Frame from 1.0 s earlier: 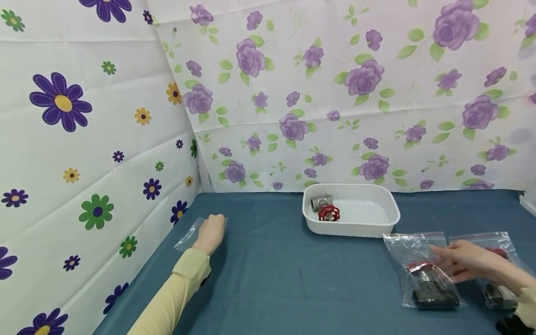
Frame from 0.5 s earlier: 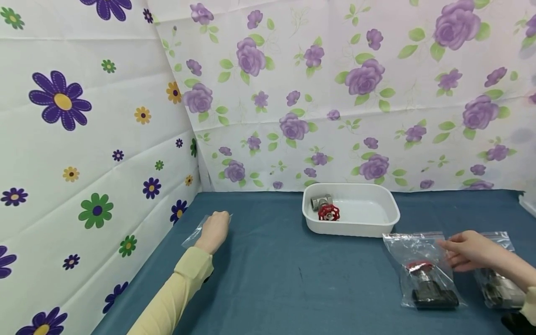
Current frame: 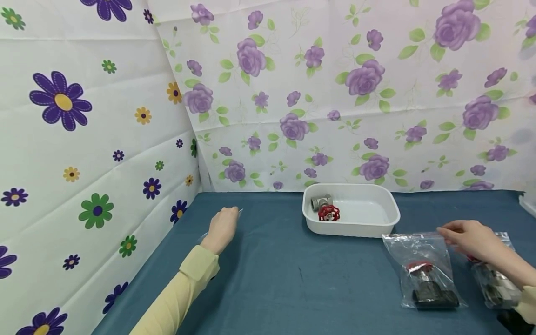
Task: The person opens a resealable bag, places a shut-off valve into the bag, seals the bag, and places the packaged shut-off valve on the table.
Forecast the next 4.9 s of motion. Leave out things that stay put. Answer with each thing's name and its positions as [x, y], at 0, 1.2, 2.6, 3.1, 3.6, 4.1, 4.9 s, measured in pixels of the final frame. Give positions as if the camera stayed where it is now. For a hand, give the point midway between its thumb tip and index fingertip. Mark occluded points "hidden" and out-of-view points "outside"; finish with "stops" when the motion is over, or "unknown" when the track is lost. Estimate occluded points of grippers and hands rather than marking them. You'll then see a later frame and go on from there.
clear resealable plastic bag: [207, 235] [254, 227] [303, 228] [320, 237] [331, 242] [339, 244] [340, 245]
left hand: [232, 216] [250, 210] [303, 205] [320, 207] [332, 214] [330, 215] [328, 218]
right hand: [431, 228] [411, 209] [367, 214] [350, 212] [341, 217] [354, 214] [356, 215]

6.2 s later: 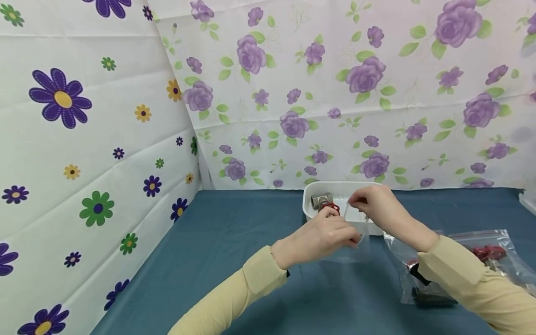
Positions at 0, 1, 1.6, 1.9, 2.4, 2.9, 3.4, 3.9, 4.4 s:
clear resealable plastic bag: [348, 242] [350, 243] [349, 249] [349, 250] [343, 252] [339, 253] [333, 254] stops
left hand: [350, 244] [331, 218] [337, 230] [331, 233] [322, 236] [318, 239] [315, 241] stops
right hand: [345, 204] [349, 211] [340, 210] [339, 195] [333, 190] [331, 197] [324, 207] [319, 211] [318, 203]

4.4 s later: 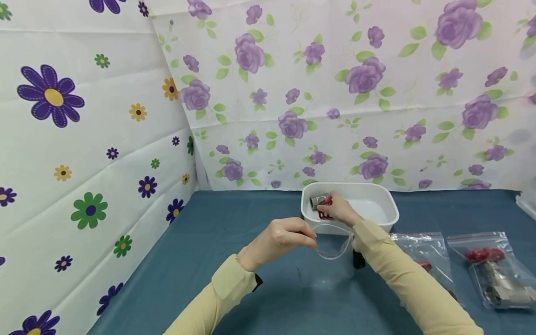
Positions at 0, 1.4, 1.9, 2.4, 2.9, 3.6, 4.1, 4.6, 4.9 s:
clear resealable plastic bag: [329, 259] [337, 258] [345, 252] [351, 246] [353, 244] [352, 245] [355, 248] [359, 250] [360, 253]
metal shut-off valve with red handwheel: [322, 205] [345, 193] [358, 188] [372, 181] [375, 187] [372, 211] [365, 223] [364, 232] [365, 239]
left hand: [310, 244] [317, 244] [324, 240] [330, 235] [332, 233] [333, 230] [336, 231] [340, 234] [341, 238]
right hand: [317, 205] [339, 185] [358, 174] [374, 165] [380, 168] [369, 186] [355, 202] [350, 216] [350, 223]

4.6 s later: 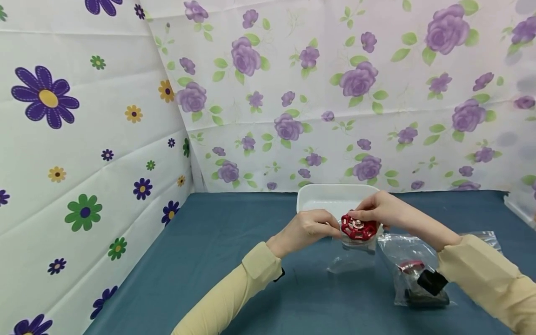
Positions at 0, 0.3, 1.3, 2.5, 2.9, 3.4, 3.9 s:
metal shut-off valve with red handwheel: [358, 232] [359, 239] [361, 257] [361, 249] stops
left hand: [335, 235] [336, 238] [345, 247] [343, 233] [341, 235] [339, 229] [337, 226]
right hand: [345, 216] [345, 223] [346, 240] [372, 234] [375, 229] [377, 225] [374, 222]

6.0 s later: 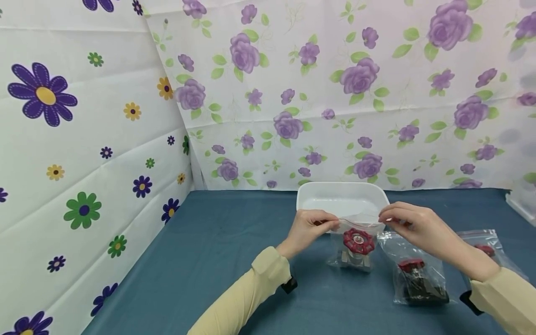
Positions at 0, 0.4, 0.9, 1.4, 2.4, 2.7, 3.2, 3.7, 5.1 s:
right hand: [378, 222] [357, 217] [339, 224] [339, 223] [343, 220] [343, 220] [349, 223] [349, 222] [359, 223]

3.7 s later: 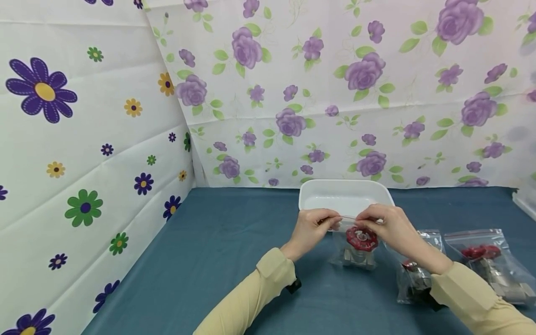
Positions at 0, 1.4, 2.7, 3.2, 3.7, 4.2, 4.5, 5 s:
right hand: [352, 221] [363, 222] [362, 222] [369, 223] [370, 225] [371, 225] [374, 225] [376, 227]

